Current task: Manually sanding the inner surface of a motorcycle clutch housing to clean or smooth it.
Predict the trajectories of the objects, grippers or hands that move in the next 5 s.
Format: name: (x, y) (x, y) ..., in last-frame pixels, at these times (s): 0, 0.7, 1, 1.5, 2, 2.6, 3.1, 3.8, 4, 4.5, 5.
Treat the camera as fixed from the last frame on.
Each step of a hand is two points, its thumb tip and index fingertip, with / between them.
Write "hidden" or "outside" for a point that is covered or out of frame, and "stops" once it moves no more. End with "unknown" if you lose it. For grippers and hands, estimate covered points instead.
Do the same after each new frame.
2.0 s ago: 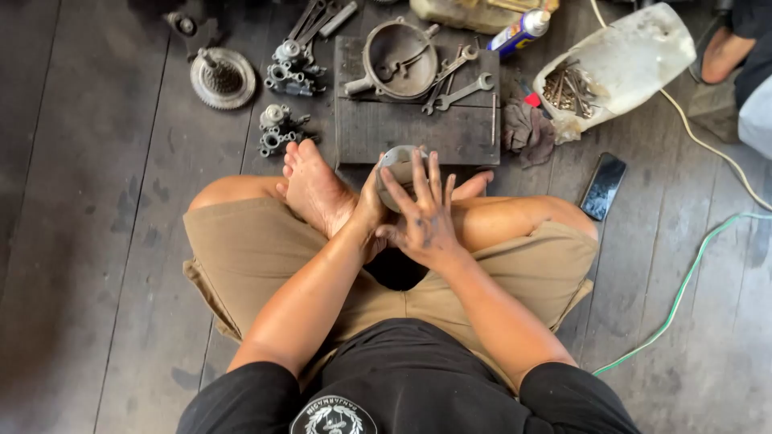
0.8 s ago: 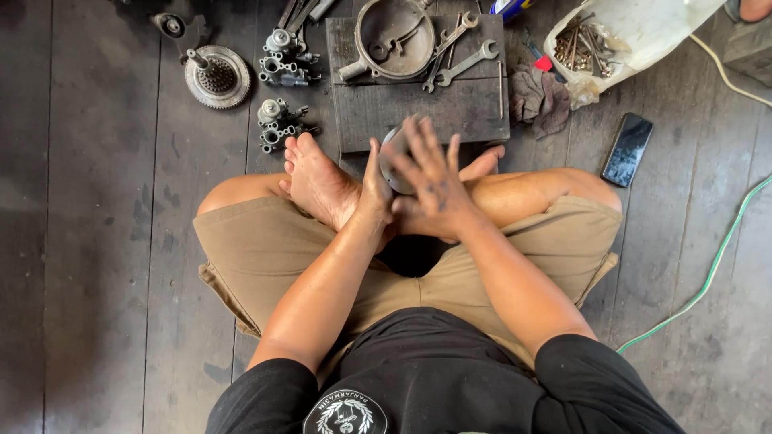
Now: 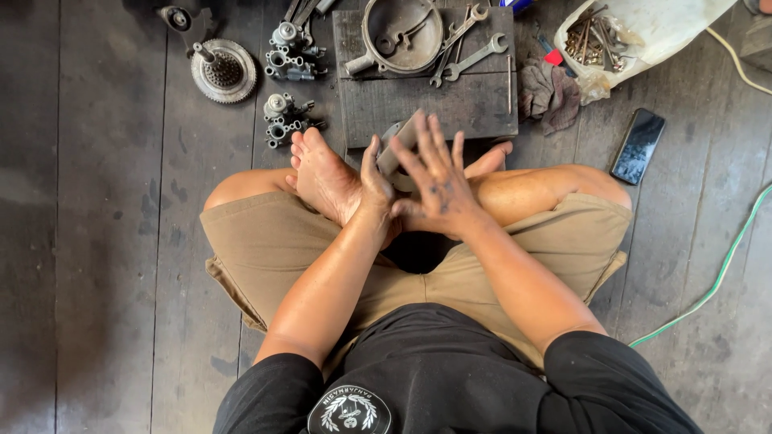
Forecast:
grey metal ring: (403, 157) (403, 162) (405, 160) (401, 161) (397, 167) (379, 161) (388, 158) (387, 148) (389, 157) stops
piece of sandpaper: (401, 145) (390, 158) (389, 161) (397, 159) (390, 166) (385, 160) (385, 164) (375, 169) (379, 170) (384, 167) hidden
left hand: (367, 143)/(400, 140) (377, 144)/(401, 140) (373, 148)/(396, 154) (369, 145)/(399, 148) (369, 144)/(400, 146) (352, 148)/(378, 151) (354, 133)/(393, 131) (355, 146)/(386, 116) (360, 148)/(389, 127) (358, 144)/(395, 128) (359, 131)/(404, 121)
right hand: (387, 216)/(388, 142) (389, 227)/(388, 145) (391, 218)/(387, 141) (394, 215)/(386, 150) (376, 200)/(390, 154) (381, 190)/(380, 152) (380, 192)/(374, 155) (368, 237)/(366, 164) (376, 236)/(371, 162) (366, 226)/(375, 144) (364, 235)/(374, 152)

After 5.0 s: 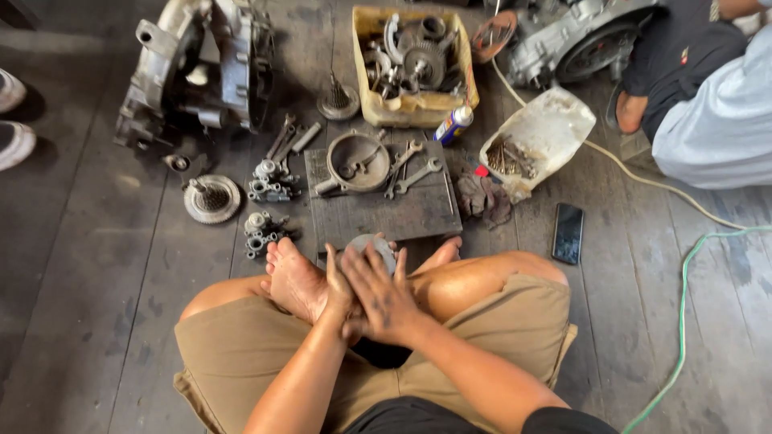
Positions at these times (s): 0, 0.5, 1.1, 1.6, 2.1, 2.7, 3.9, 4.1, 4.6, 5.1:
grey metal ring: (368, 258) (364, 263) (370, 253) (374, 255) (365, 261) (372, 255) (390, 258) (384, 254) (376, 268) (375, 266)
left hand: (336, 236)/(375, 225) (330, 228)/(375, 223) (334, 228)/(382, 227) (346, 236)/(378, 231) (334, 243)/(367, 240) (342, 237)/(373, 225) (356, 235)/(386, 234) (358, 244)/(383, 245) (338, 236)/(381, 236) (343, 256)/(372, 254)
right hand: (343, 331)/(349, 253) (349, 305)/(365, 237) (345, 318)/(355, 239) (347, 322)/(357, 244) (352, 303)/(360, 236) (349, 311)/(359, 237) (369, 303)/(373, 232) (363, 313)/(367, 241) (360, 318)/(364, 243) (359, 324)/(366, 247)

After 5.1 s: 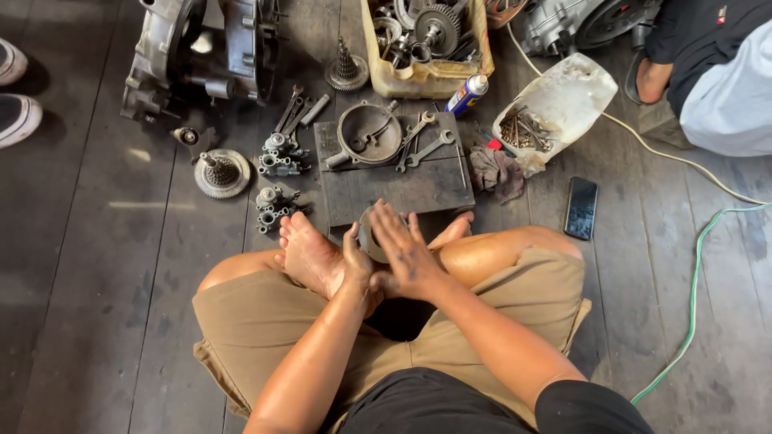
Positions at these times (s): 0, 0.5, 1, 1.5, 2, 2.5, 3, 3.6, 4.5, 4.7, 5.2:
left hand: (348, 222)/(378, 221) (346, 213)/(379, 210) (352, 225)/(371, 221) (350, 205)/(369, 204) (360, 218)/(370, 227) (371, 214)/(384, 216) (368, 221)/(378, 213) (364, 217)/(378, 209) (359, 220)/(377, 213) (364, 220)/(384, 216) (352, 213)/(373, 215)
right hand: (367, 287)/(372, 213) (359, 285)/(369, 209) (367, 293)/(376, 217) (364, 273)/(389, 211) (373, 262)/(393, 204) (374, 266)/(391, 213) (374, 258)/(391, 203) (377, 268)/(392, 200) (377, 263)/(394, 201) (377, 252)/(397, 193) (369, 269)/(390, 207)

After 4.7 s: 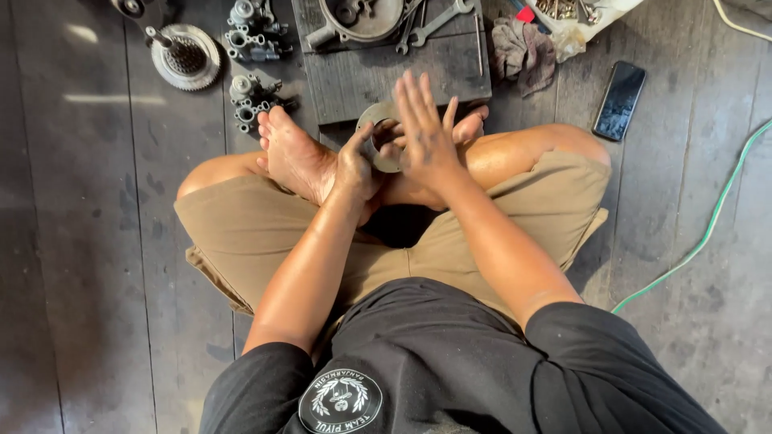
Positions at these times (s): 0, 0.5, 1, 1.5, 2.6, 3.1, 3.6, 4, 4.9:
grey metal ring: (386, 136) (371, 126) (383, 134) (392, 132) (394, 134) (390, 130) (385, 142) (386, 140) (373, 136)
left hand: (359, 125)/(383, 119) (345, 115)/(370, 118) (361, 116)/(384, 119) (387, 129)/(396, 136) (390, 134)/(401, 138) (382, 123)/(397, 145) (366, 127)/(391, 146) (371, 127)/(388, 131) (343, 116)/(377, 101)
right hand: (374, 163)/(398, 90) (365, 181)/(389, 108) (372, 156)/(400, 94) (372, 164)/(393, 88) (382, 163)/(397, 91) (374, 164)/(390, 86) (370, 188)/(379, 95) (373, 178)/(383, 94) (355, 235)/(350, 142)

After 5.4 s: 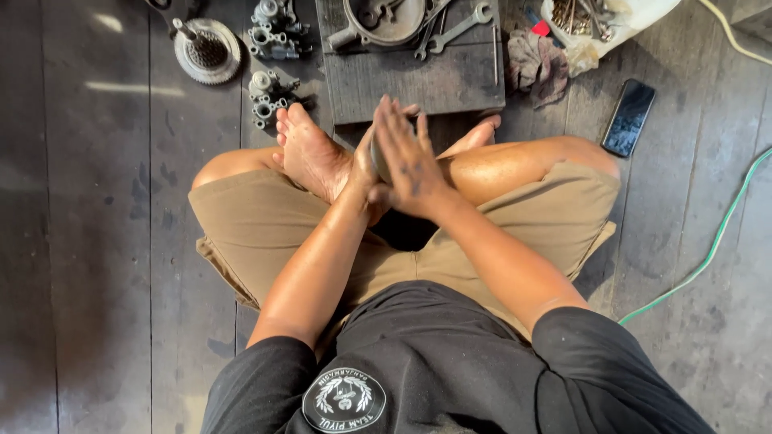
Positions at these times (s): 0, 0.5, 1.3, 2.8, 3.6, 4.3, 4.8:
left hand: (371, 203)/(383, 113) (358, 147)/(397, 119) (371, 125)/(396, 109) (363, 228)/(355, 144) (367, 221)/(362, 150) (351, 224)/(376, 154) (306, 258)/(337, 201)
right hand: (360, 209)/(368, 121) (366, 226)/(366, 130) (362, 246)/(355, 154) (361, 246)/(355, 155) (362, 257)/(359, 166) (371, 206)/(366, 131) (370, 232)/(359, 148)

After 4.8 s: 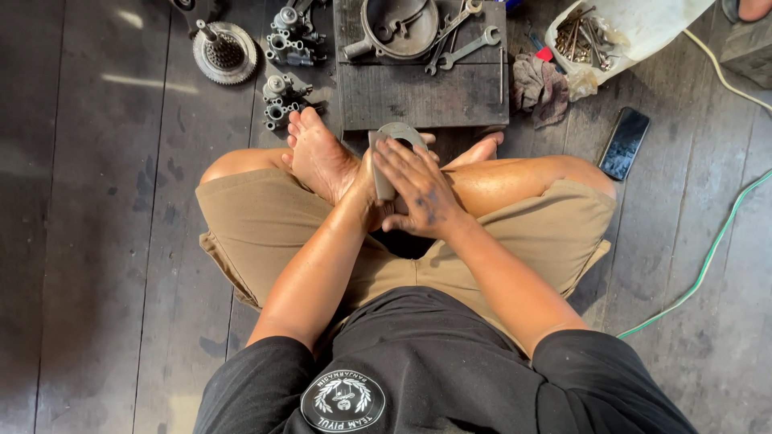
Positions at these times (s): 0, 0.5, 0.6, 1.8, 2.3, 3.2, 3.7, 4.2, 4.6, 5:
grey metal ring: (401, 149) (404, 144) (401, 152) (395, 179) (404, 166) (394, 162) (410, 153) (410, 148) (406, 161) (405, 161)
piece of sandpaper: (384, 166) (385, 148) (381, 157) (398, 155) (390, 154) (411, 149) (386, 159) (377, 159) (404, 152) (401, 147)
left hand: (310, 257)/(344, 204) (300, 253)/(335, 210) (301, 248)/(336, 207) (342, 169)/(378, 161) (363, 148)/(397, 149) (396, 176)/(400, 163) (413, 180)/(415, 161) (417, 179)/(408, 172) (425, 178)/(418, 168) (432, 184)/(423, 162)
right hand: (378, 235)/(373, 152) (382, 224)/(375, 144) (380, 233)/(373, 151) (384, 229)/(384, 151) (371, 244)/(368, 164) (389, 209)/(402, 139) (383, 220)/(386, 148) (371, 222)/(380, 149) (383, 220)/(389, 142) (381, 212)/(392, 144)

